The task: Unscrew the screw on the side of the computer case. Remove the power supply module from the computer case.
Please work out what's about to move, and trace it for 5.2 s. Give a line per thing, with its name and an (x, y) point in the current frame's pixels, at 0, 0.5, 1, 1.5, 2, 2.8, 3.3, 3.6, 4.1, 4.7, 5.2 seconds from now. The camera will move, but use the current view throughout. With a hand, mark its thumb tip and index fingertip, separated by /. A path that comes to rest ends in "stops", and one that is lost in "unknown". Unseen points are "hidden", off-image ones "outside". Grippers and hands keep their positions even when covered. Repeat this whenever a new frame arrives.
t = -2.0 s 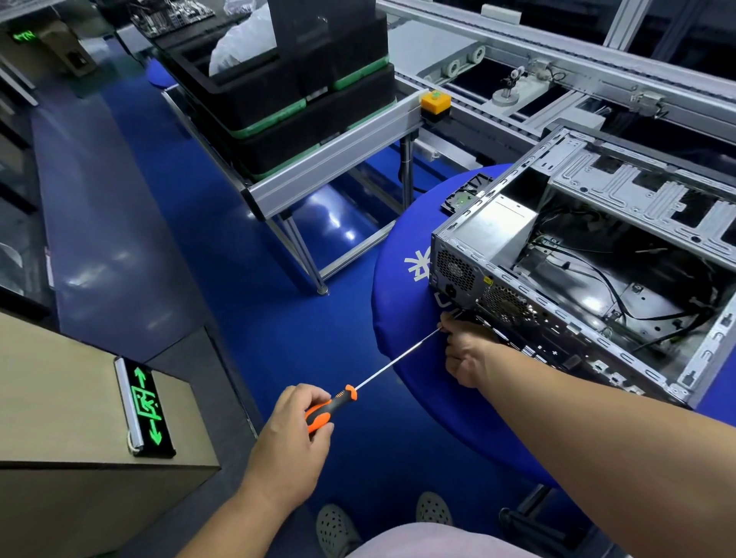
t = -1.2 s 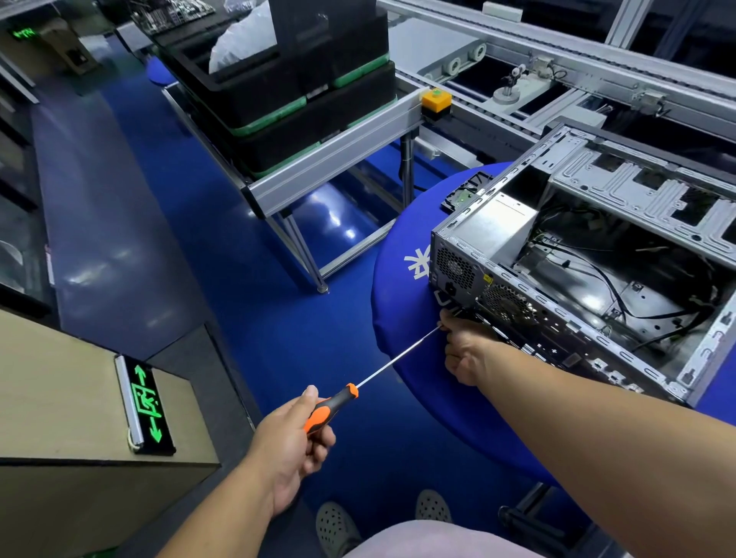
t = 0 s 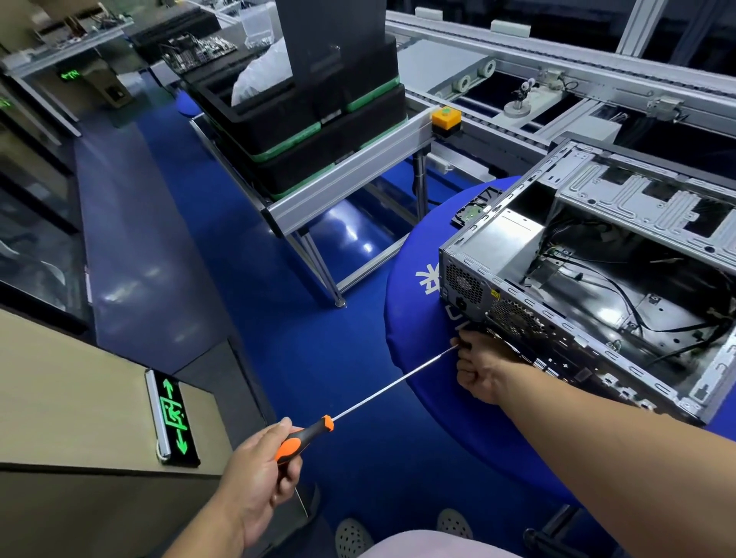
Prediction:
orange and black long screwdriver: (329, 422) (299, 359) (324, 264) (335, 223) (351, 211) (386, 214) (477, 189) (491, 189) (534, 193) (476, 252) (488, 252)
open metal computer case: (598, 280) (598, 280) (598, 280) (598, 280) (598, 280) (598, 280) (591, 241) (611, 251) (672, 269) stops
grey power supply box: (492, 251) (492, 251) (492, 251) (492, 251) (492, 251) (492, 251) (492, 251) (492, 251) (492, 251) (492, 251) (548, 263)
left hand: (287, 421)/(300, 437) (272, 374)/(295, 384) (306, 283)/(323, 290) (319, 238)/(328, 248) (334, 224)/(339, 234) (400, 232)/(400, 234) (503, 203)/(496, 207) (513, 215)/(506, 216) (553, 207)/(546, 215) (468, 267)/(478, 254) (477, 256)/(476, 244)
right hand: (461, 334)/(454, 347) (425, 327)/(414, 324) (424, 203)/(420, 197) (444, 229)/(448, 228) (446, 238)/(454, 236) (602, 199)/(590, 193) outside outside outside (574, 243)/(598, 220) (552, 254)/(598, 226)

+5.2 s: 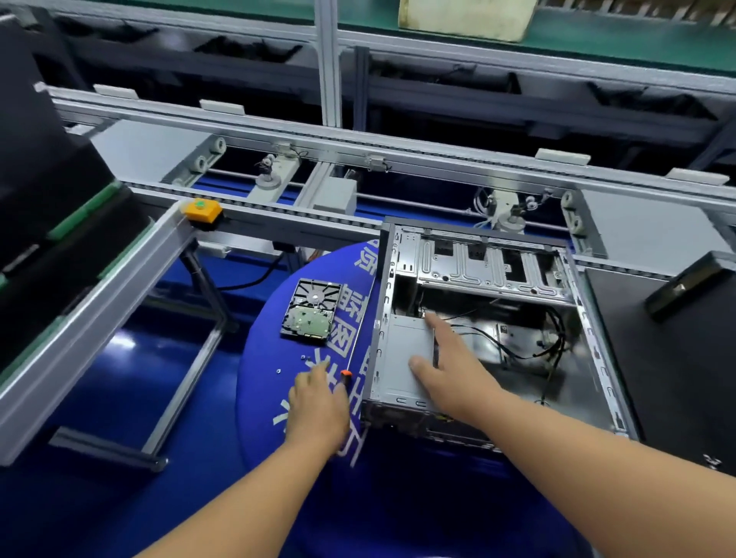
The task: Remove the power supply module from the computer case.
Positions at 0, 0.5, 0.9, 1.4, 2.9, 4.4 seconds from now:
orange and black long screwdriver: (346, 372) (346, 372) (346, 372) (346, 372) (346, 372) (332, 365)
open metal computer case: (495, 337) (505, 333) (503, 334) (504, 338) (508, 344) (494, 352)
grey power supply box: (406, 359) (402, 357) (397, 351) (406, 345) (434, 341) (271, 124)
left hand: (338, 379)/(326, 361) (403, 371)/(410, 378) (398, 381)/(404, 382) (394, 383)/(404, 381) (392, 388)/(398, 382) (313, 408)/(324, 381)
right hand: (412, 358)/(428, 312) (398, 345)/(407, 336) (404, 332)/(412, 327) (422, 327)/(426, 323) (450, 386)/(427, 295) (265, 149)/(262, 28)

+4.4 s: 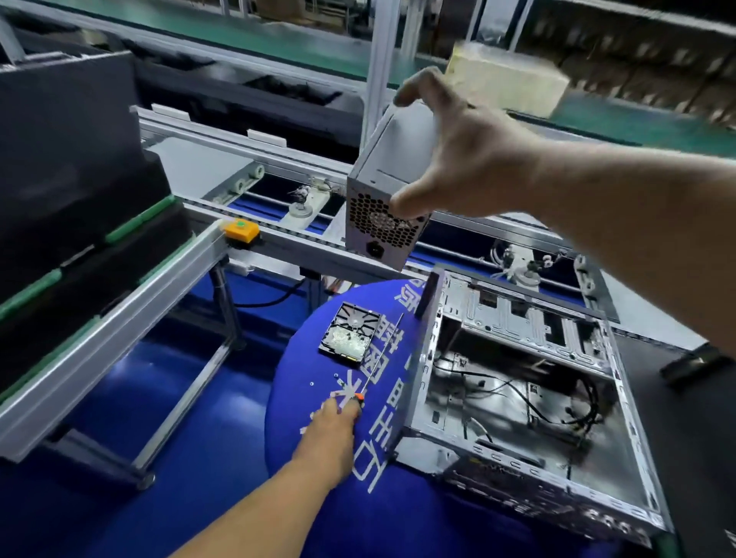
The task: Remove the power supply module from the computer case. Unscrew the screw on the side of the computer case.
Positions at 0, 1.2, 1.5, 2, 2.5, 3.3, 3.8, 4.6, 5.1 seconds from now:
orange and black long screwdriver: (360, 396) (292, 389) (292, 388) (297, 381) (329, 356) (465, 487) outside outside outside
grey power supply box: (393, 184) (386, 323) (386, 336) (390, 345) (394, 340) stops
left hand: (342, 437)/(355, 411) (287, 434)/(306, 431) (285, 435)/(305, 430) (291, 427)/(313, 424) (327, 404)/(345, 407) (483, 542)/(482, 498) outside outside outside
right hand: (394, 205)/(398, 109) (381, 352)/(380, 280) (382, 360)/(384, 297) (389, 368)/(382, 299) (413, 329)/(413, 304) (523, 408)/(506, 392) (513, 408)/(509, 432) (492, 503)/(514, 476) (476, 503)/(472, 441)

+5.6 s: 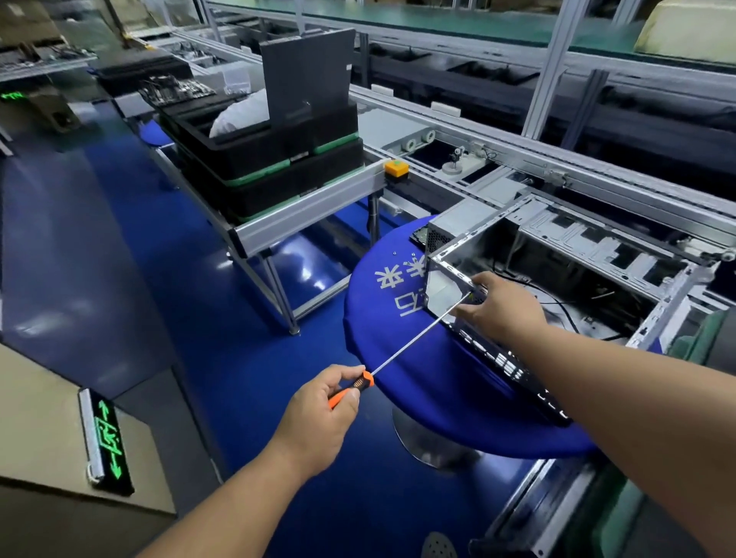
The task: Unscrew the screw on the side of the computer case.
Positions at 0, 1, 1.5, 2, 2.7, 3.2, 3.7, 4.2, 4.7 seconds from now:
left hand: (352, 388)/(367, 372) (366, 395)/(352, 397) (361, 389)/(355, 399) (349, 393)/(341, 386) (348, 382)/(350, 390) (347, 393)/(343, 386) (344, 388)/(352, 397) (338, 387)/(339, 379) (333, 385)/(352, 395)

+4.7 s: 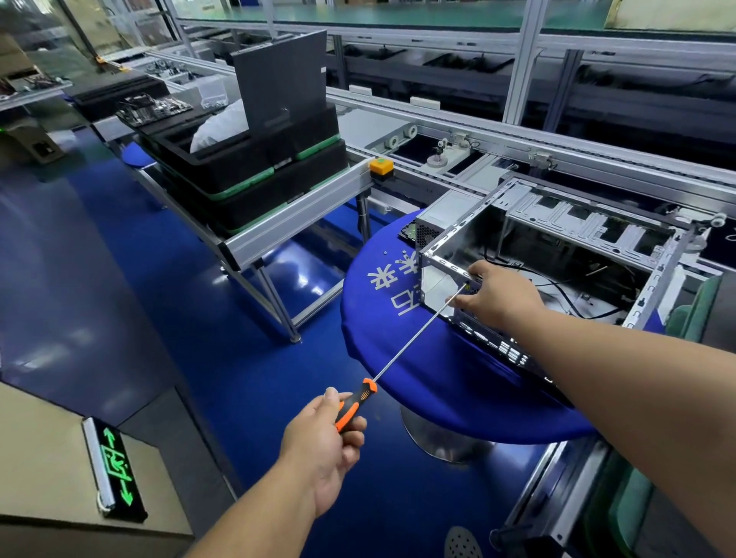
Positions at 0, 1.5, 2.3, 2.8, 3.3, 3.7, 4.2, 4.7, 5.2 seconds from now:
orange and black long screwdriver: (370, 385) (363, 370) (362, 381) (361, 367) (369, 391) (358, 367) (363, 385) (354, 363) (356, 371)
left hand: (334, 389)/(354, 397) (341, 404)/(338, 388) (323, 385)/(334, 394) (344, 390)/(339, 382) (327, 396)/(350, 410) (331, 395)/(336, 385) (313, 390)/(342, 403) (324, 390)/(329, 379) (307, 373)/(330, 386)

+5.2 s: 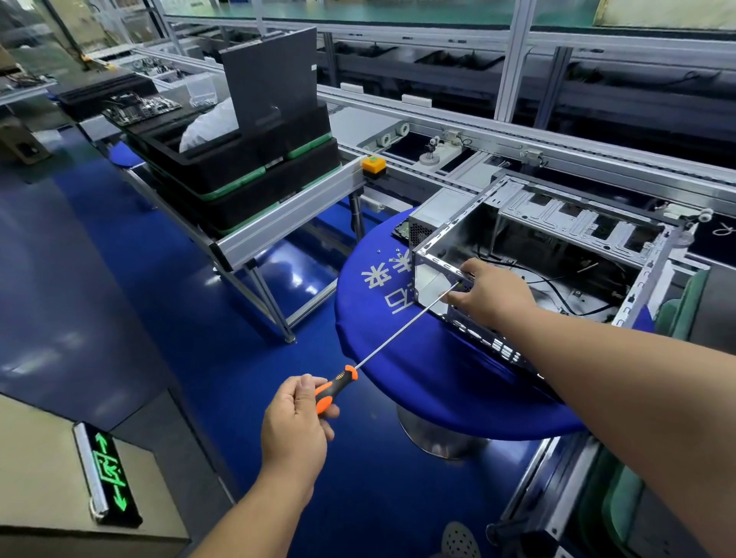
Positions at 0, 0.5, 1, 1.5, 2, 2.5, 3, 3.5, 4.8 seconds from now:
orange and black long screwdriver: (351, 372) (354, 376) (353, 377) (357, 377) (355, 376) (343, 385) (359, 377) (381, 402) (404, 420)
left hand: (301, 375)/(324, 387) (327, 399)/(320, 386) (306, 378)/(331, 391) (316, 372)/(337, 391) (314, 374)/(336, 392) (304, 387)/(326, 401) (317, 381)/(342, 395) (353, 412)/(362, 425) (375, 456)/(375, 439)
right hand: (441, 294)/(461, 268) (440, 294)/(461, 268) (442, 296)/(463, 270) (474, 300)/(467, 300) (453, 285)/(438, 281) (449, 292)/(446, 289) (472, 300)/(455, 294) (472, 309)/(463, 306) (487, 320)/(477, 321)

